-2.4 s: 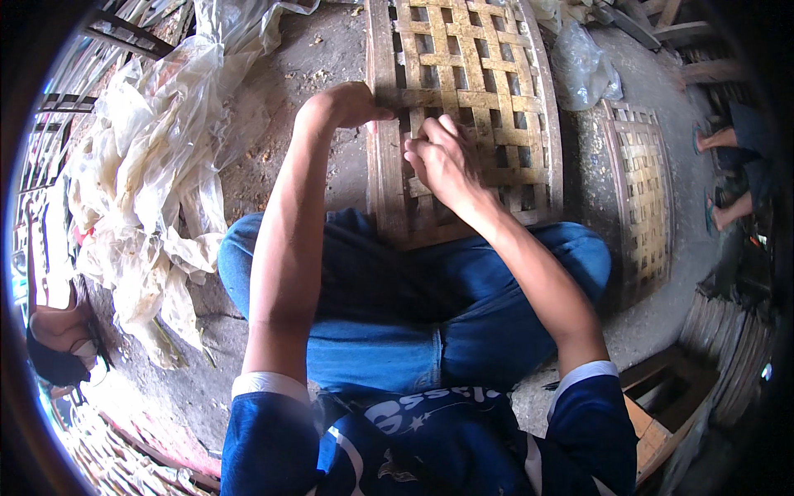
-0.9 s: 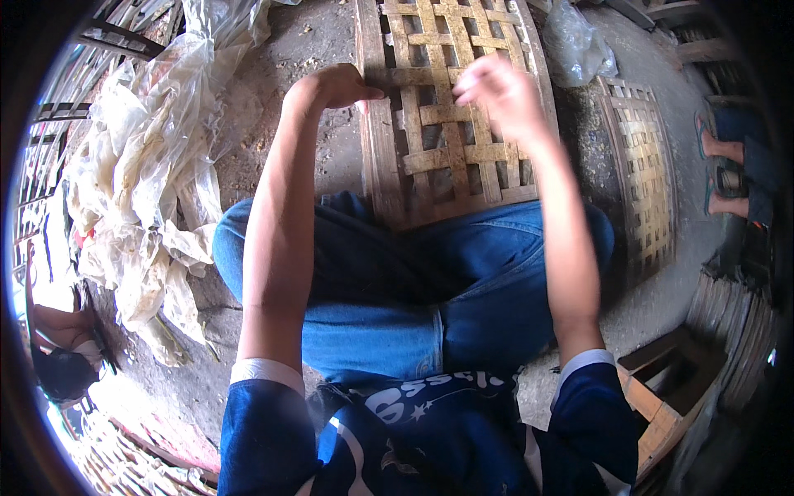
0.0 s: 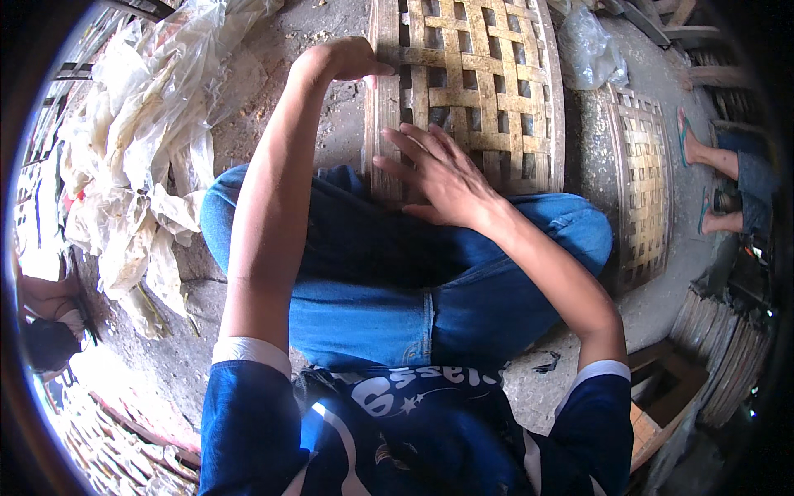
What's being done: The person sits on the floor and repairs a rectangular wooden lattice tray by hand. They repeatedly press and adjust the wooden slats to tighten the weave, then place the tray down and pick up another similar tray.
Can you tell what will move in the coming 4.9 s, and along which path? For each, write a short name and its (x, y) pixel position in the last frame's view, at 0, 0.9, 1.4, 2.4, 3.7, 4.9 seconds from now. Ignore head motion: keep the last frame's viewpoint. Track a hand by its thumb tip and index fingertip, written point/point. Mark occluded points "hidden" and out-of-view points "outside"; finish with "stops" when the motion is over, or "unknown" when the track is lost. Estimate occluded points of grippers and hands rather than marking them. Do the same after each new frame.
left hand: (391, 75)/(370, 81) (389, 76)/(364, 88) (389, 88)/(372, 97) (384, 95)/(354, 93) (388, 90)/(366, 92) (392, 90)/(368, 93)
right hand: (408, 209)/(380, 162) (398, 202)/(390, 173) (414, 145)/(416, 122) (402, 154)/(403, 147) (626, 140)/(648, 144) (398, 126)/(407, 124)

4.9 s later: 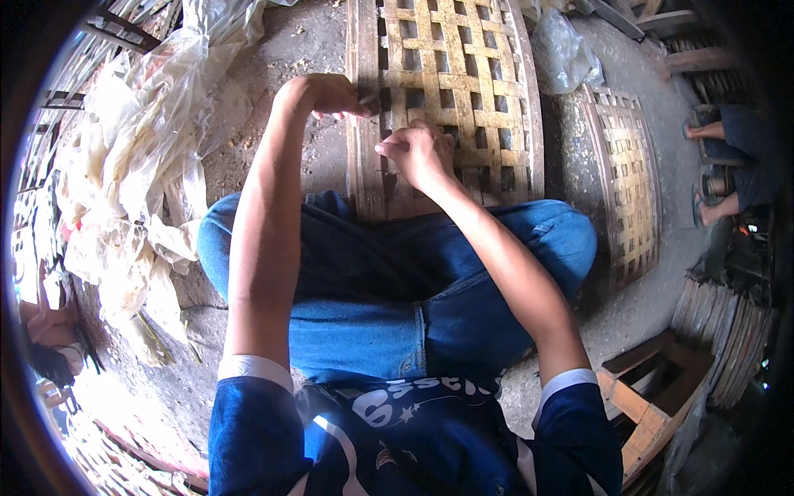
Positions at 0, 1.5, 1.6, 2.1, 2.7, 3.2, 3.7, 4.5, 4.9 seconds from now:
right hand: (380, 148)/(389, 146) (514, 93)/(515, 85) (454, 102)/(454, 96) (405, 124)/(411, 121) (504, 126)/(507, 129) (500, 127)/(509, 126) (496, 128)/(509, 128) (500, 128)/(506, 125) (507, 129)/(504, 125)

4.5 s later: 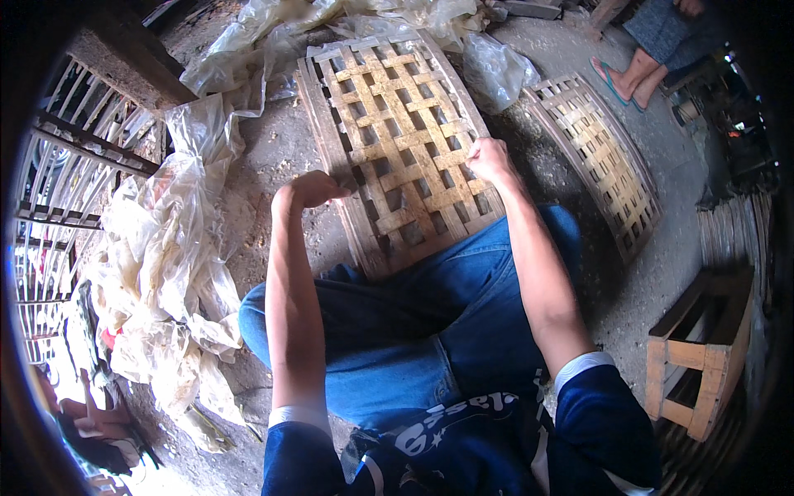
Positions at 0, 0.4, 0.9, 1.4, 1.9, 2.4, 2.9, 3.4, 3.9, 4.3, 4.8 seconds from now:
right hand: (468, 162)/(472, 158) (474, 161)/(470, 158) (470, 162)/(475, 154) (474, 162)/(477, 162) (469, 162)/(476, 163) (500, 143)/(497, 137) (469, 164)/(470, 159) (473, 163)/(474, 162) stops

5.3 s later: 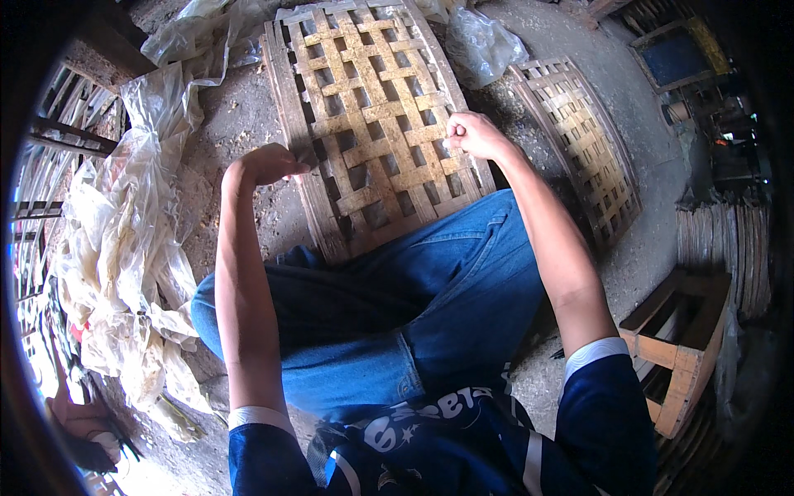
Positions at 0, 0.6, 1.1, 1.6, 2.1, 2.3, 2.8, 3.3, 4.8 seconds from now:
right hand: (446, 143)/(453, 136) (481, 109)/(487, 110) (446, 142)/(448, 130) (445, 138)/(448, 137) (447, 137)/(450, 138) (453, 132)/(457, 132) (449, 140)/(452, 132) (458, 123)/(460, 125) (450, 134)/(453, 132)

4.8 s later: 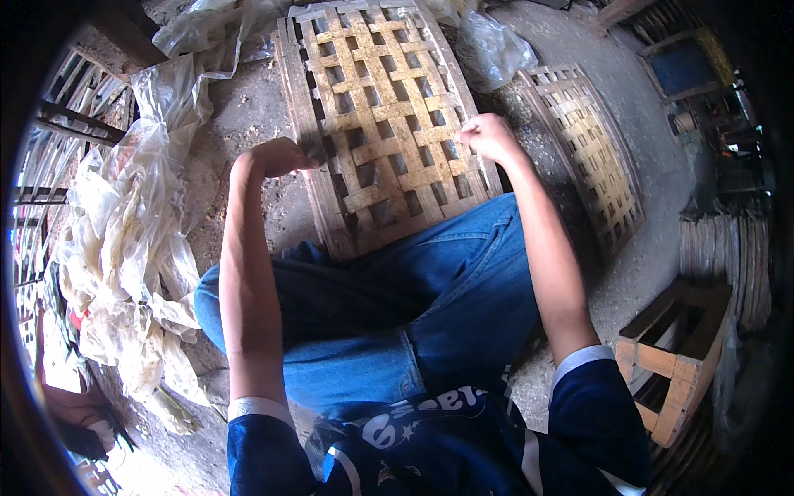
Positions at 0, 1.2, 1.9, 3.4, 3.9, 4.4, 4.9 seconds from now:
right hand: (458, 136)/(461, 134) (472, 117)/(472, 123) (461, 145)/(465, 148) (465, 105)/(465, 108) (517, 96)/(519, 94) (454, 96)/(454, 88) (453, 96)/(449, 92)

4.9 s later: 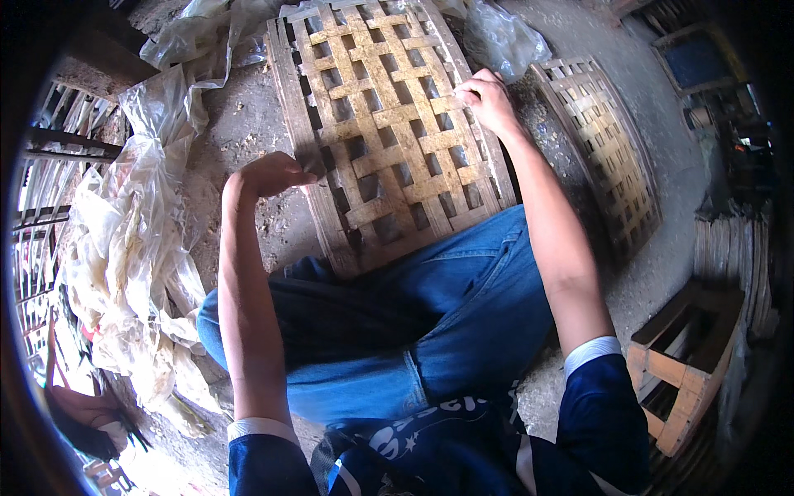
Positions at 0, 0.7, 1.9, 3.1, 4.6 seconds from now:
right hand: (462, 94)/(457, 90) (462, 94)/(460, 93) (486, 88)/(483, 80) (470, 95)/(465, 90) (405, 143)/(414, 137)

